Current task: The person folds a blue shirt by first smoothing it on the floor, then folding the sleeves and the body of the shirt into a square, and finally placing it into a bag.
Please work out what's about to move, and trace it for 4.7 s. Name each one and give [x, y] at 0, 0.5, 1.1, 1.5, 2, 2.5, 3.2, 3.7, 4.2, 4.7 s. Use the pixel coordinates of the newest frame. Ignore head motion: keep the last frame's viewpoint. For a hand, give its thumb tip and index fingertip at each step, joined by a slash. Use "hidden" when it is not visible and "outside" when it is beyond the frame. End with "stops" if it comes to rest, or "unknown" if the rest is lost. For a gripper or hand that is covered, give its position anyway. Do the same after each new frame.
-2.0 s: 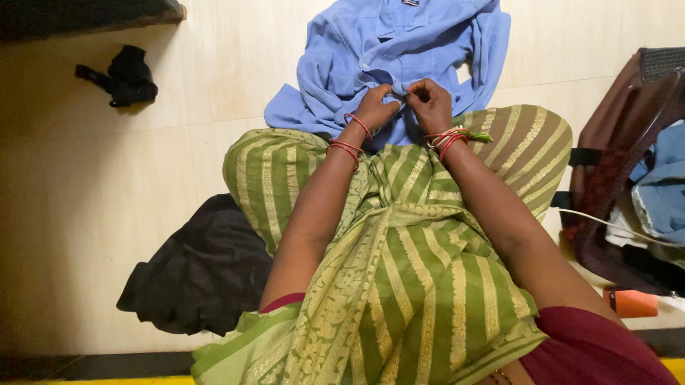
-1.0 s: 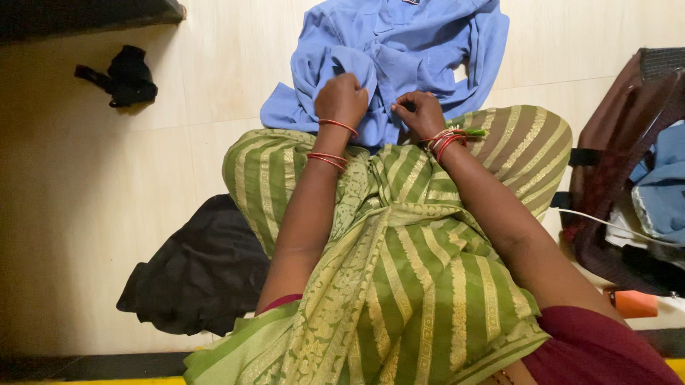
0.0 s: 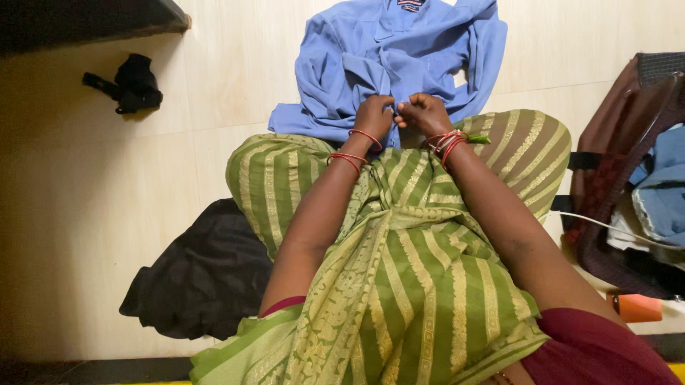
left hand: [391, 109]/[392, 100] [395, 108]/[390, 94] [396, 109]/[393, 92] [398, 106]/[403, 96] [398, 107]/[395, 107] [394, 101]/[394, 97] [337, 56]/[335, 53] [358, 113]/[331, 99] [359, 109]/[348, 109] [367, 86]/[380, 60]
right hand: [400, 105]/[400, 107] [398, 110]/[397, 110] [396, 115]/[397, 110] [396, 112]/[399, 105] [401, 107]/[406, 108] [403, 108]/[406, 102] [416, 111]/[419, 84] [384, 117]/[398, 90] [376, 133]/[382, 118] [414, 97]/[426, 87]

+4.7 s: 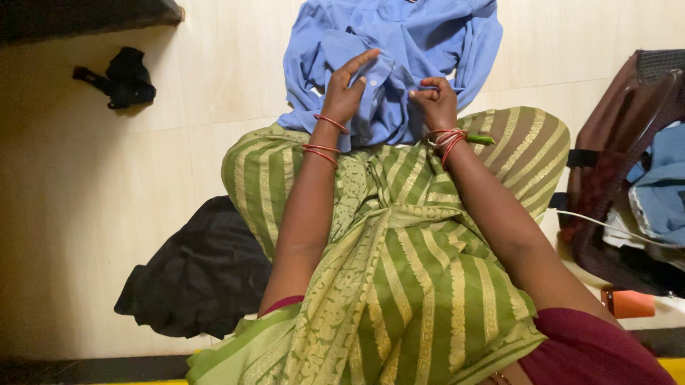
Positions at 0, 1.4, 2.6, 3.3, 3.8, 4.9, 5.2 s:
blue button-up shirt: [390, 56] [381, 60] [384, 55] [385, 55] [386, 58] [403, 53] [397, 35]
left hand: [362, 82]/[375, 54] [393, 106]/[391, 91] [389, 99]/[387, 81] [385, 108]/[398, 77] [400, 112]/[396, 101] [335, 89]/[320, 87] [260, 61]/[255, 57]
right hand: [410, 92]/[422, 82] [394, 108]/[402, 92] [394, 112]/[390, 93] [398, 106]/[402, 91] [408, 95]/[412, 89] [402, 121]/[398, 107] [461, 71]/[465, 65]

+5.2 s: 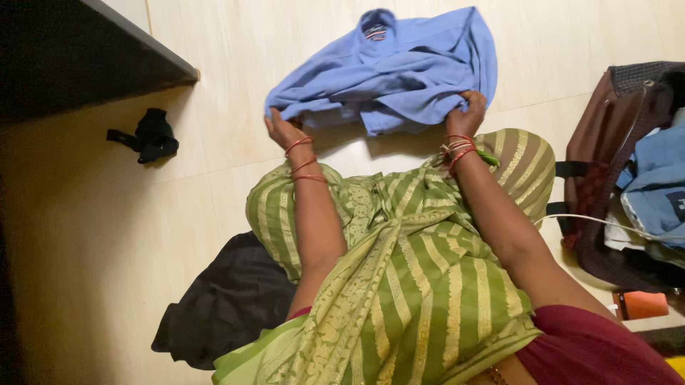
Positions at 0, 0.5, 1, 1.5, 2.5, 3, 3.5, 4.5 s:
blue button-up shirt: [394, 77] [346, 91] [363, 82] [360, 78] [379, 81] [379, 95] [376, 60] [388, 87]
left hand: [273, 108]/[268, 105] [217, 22]/[190, 7] [339, 134]/[329, 137] [388, 177]/[369, 136] [359, 174]/[354, 138] [351, 148]/[353, 135] [372, 147]/[370, 138] [361, 146]/[348, 143]
right hand: [456, 102]/[459, 97] [486, 71]/[484, 65] [427, 141]/[420, 129] [413, 150]/[416, 139] [461, 141]/[464, 137] [497, 109]/[502, 98] [495, 76]/[497, 69] [479, 114]/[484, 103]

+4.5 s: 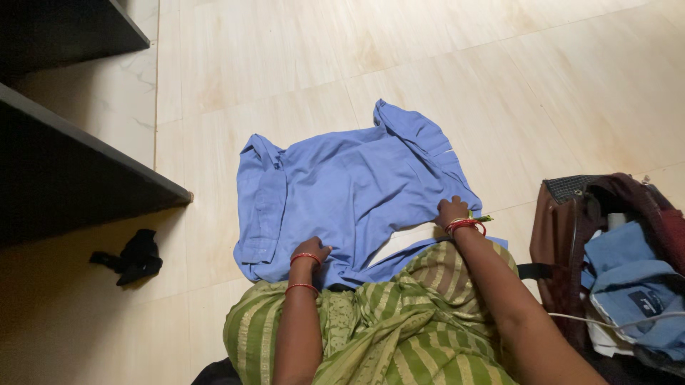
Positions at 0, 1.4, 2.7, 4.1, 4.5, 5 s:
blue button-up shirt: [353, 195] [346, 194] [363, 180] [359, 193] [358, 195] [366, 189]
left hand: [330, 248]/[319, 245] [307, 245]/[272, 247] [345, 259]/[311, 232] [315, 235]/[285, 227] [315, 232]/[284, 226] [267, 251]/[247, 252]
right hand: [436, 217]/[439, 207] [449, 205]/[472, 200] [386, 208]/[415, 190] [478, 216]/[499, 193] [517, 210]/[524, 211] [510, 210]/[525, 223]

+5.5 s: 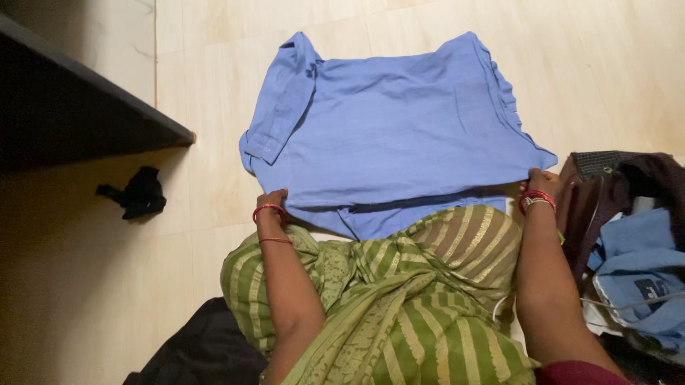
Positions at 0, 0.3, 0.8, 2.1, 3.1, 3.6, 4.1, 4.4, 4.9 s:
left hand: [286, 190]/[279, 198] [283, 212]/[270, 215] [264, 174]/[254, 169] [307, 167]/[302, 162] [295, 167]/[293, 163] [287, 167]/[285, 160] [300, 177]/[292, 170] [350, 190]/[332, 167] [347, 203]/[330, 176]
right hand: [531, 165]/[534, 169] [544, 174]/[547, 173] [538, 139]/[533, 131] [514, 157]/[516, 154] [533, 155]/[528, 160] [542, 127]/[538, 127] [491, 138]/[511, 127] [433, 167]/[439, 149] [486, 185]/[505, 183]

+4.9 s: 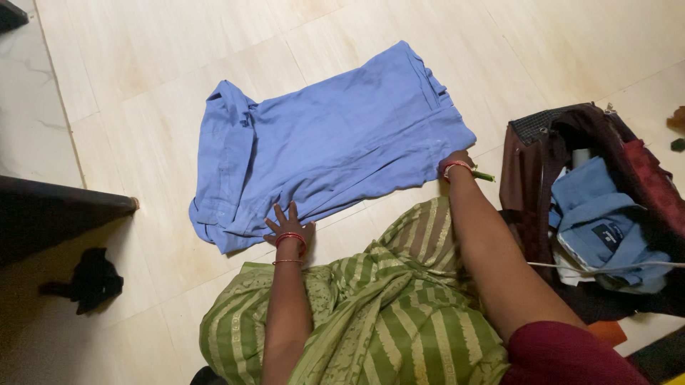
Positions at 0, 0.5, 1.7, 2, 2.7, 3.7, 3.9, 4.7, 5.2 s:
blue button-up shirt: [326, 148] [323, 148] [353, 156] [360, 155] [354, 156] [354, 177] [352, 178] [358, 167] [340, 182]
left hand: [314, 224]/[292, 202] [316, 226]/[290, 204] [339, 237]/[315, 217] [297, 202]/[292, 205] [287, 188]/[263, 170] [283, 201]/[278, 208] [285, 194]/[258, 189] [296, 204]/[282, 194] [311, 237]/[287, 204]
right hand: [440, 169]/[456, 162] [444, 138]/[451, 133] [391, 185]/[411, 152] [395, 179]/[419, 160] [359, 180]/[359, 180] [392, 232]/[347, 215] [396, 252]/[349, 239] [353, 203]/[341, 192] [375, 119]/[370, 108]

